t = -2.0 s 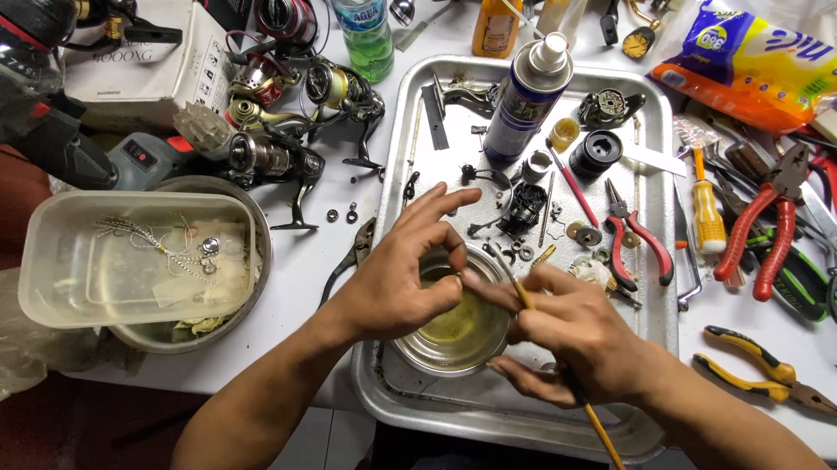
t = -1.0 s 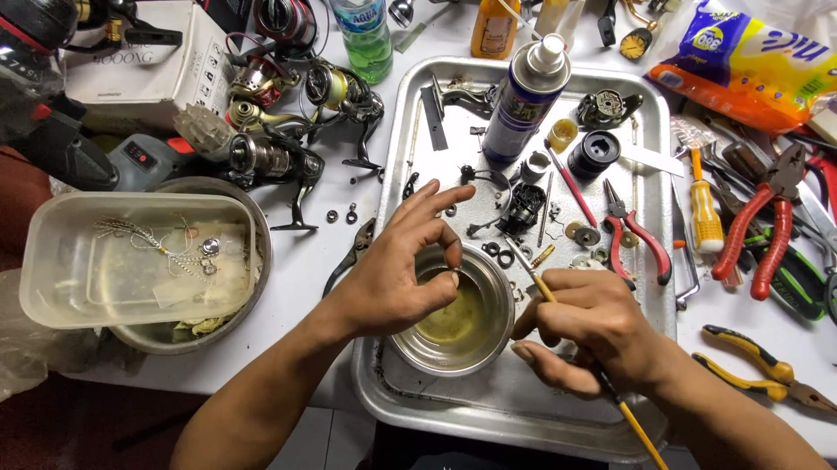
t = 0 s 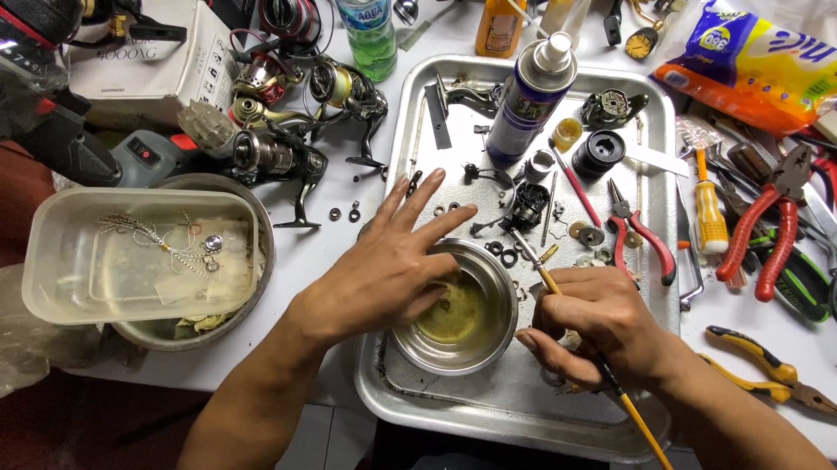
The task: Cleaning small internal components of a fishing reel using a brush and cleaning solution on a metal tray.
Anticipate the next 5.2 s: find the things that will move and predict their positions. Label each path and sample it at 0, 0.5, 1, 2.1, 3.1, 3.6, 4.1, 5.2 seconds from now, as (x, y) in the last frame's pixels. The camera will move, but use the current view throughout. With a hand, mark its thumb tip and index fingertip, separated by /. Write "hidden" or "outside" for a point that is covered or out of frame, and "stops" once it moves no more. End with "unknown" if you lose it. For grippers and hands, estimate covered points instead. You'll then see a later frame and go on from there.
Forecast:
left hand: (447, 300)/(446, 281) (445, 305)/(434, 304) (440, 292)/(430, 275) (446, 288)/(431, 274) (461, 312)/(456, 304) (456, 309)/(452, 298) (463, 307)/(455, 299) (463, 312)/(454, 300)

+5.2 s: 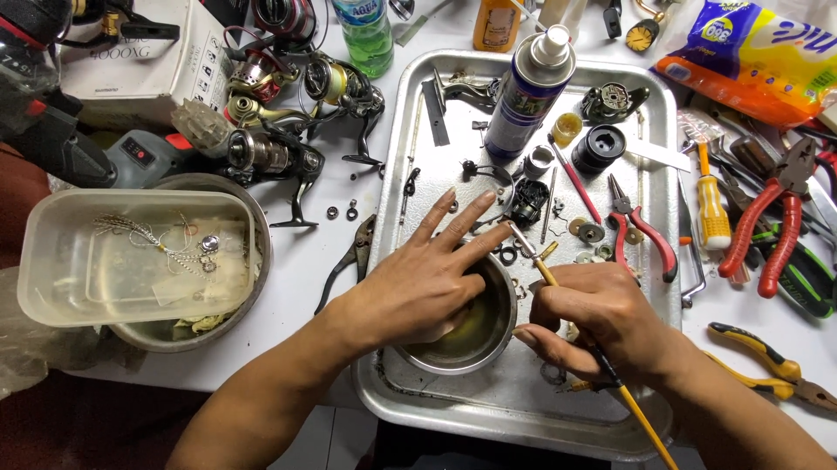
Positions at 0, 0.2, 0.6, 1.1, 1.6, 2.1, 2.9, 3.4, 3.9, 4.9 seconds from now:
small metal ball bearing: hidden hidden hidden hidden hidden (466, 292) (494, 301) (498, 299) (496, 301) (471, 280)
left hand: (461, 310)/(452, 298) (459, 320)/(458, 300) (459, 302)/(448, 290) (463, 326)/(460, 304) (463, 313)/(457, 292) (461, 306)/(458, 286) (504, 304)/(486, 280) (490, 304)/(488, 293) (487, 309)/(491, 297) (462, 291)/(467, 276)
right hand: (518, 326)/(553, 331) (517, 326)/(552, 331) (517, 324)/(552, 329) (519, 322)/(554, 328) (518, 323)/(553, 331) (511, 310)/(519, 306) (501, 309)/(497, 307) (503, 306)/(503, 298) (503, 308)/(502, 295) (519, 339)/(490, 308)

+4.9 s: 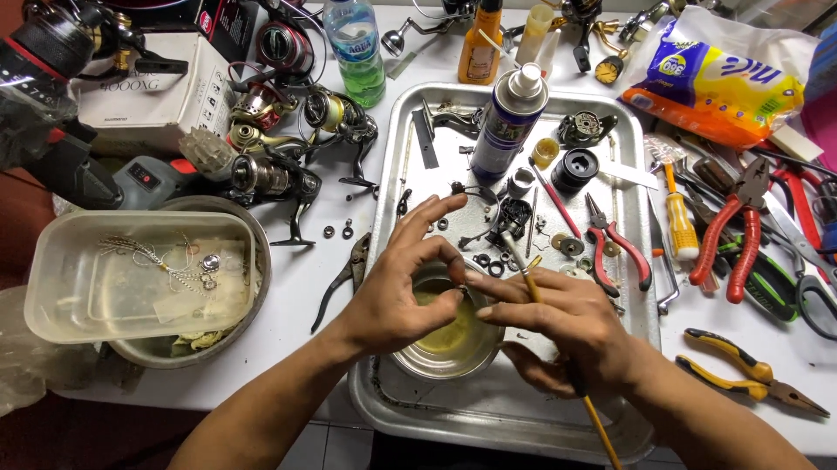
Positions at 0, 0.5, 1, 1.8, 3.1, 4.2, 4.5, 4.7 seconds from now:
small metal ball bearing: (462, 289) (454, 283) stops
right hand: (508, 341)/(480, 313) (513, 341)/(493, 328) (508, 345)/(504, 339) (517, 338)/(546, 351) (507, 344)/(521, 338) (492, 354)/(521, 345) (497, 349)/(533, 354) (485, 359)/(530, 348)

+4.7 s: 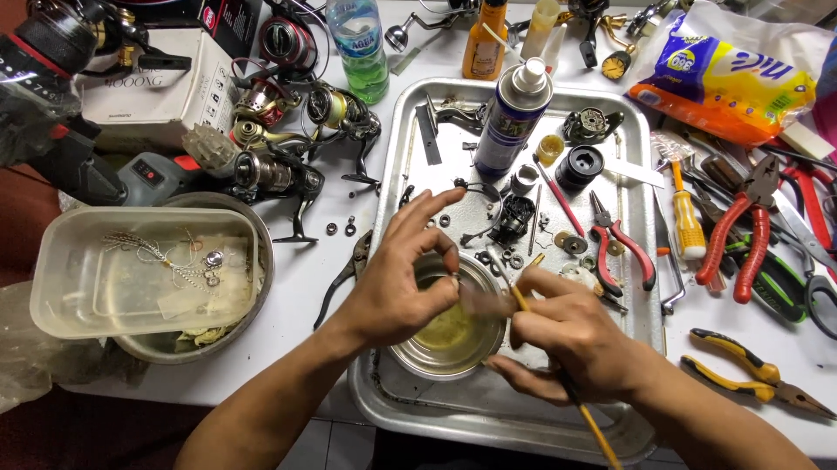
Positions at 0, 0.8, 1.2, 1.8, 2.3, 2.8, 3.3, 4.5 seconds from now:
left hand: (450, 287)/(453, 275) (450, 290)/(452, 277) (446, 289)/(443, 277) (451, 288)/(448, 277) (450, 291)/(450, 279) (452, 291)/(452, 277) (446, 290)/(446, 277) (412, 312)/(400, 310)
right hand: (487, 358)/(533, 347) (491, 356)/(521, 344) (498, 352)/(536, 347) (490, 356)/(543, 344) (489, 357)/(499, 329) (495, 349)/(534, 336) (501, 348)/(536, 347) (503, 345)/(535, 345)

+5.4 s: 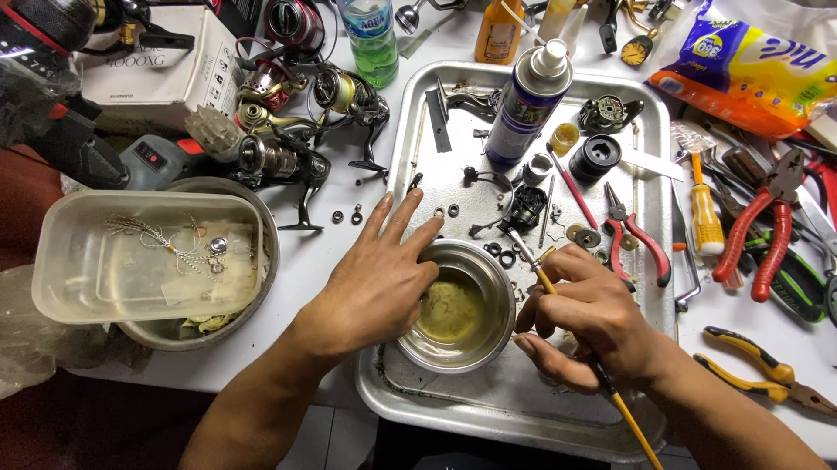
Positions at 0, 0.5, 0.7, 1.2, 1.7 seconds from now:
yellow-handled paintbrush: (585, 350) (560, 339) (552, 340) (556, 335) (595, 349)
small metal ball bearing: hidden (458, 299) (465, 302) (477, 308) (461, 260)
left hand: (413, 298)/(413, 295) (459, 304)/(441, 287) (466, 306)/(460, 286) (470, 308)/(476, 301) (459, 268)/(451, 256)
right hand: (518, 332)/(544, 336) (491, 308)/(494, 292) (483, 308)/(487, 294) (481, 305)/(487, 293) (601, 305)/(514, 271)

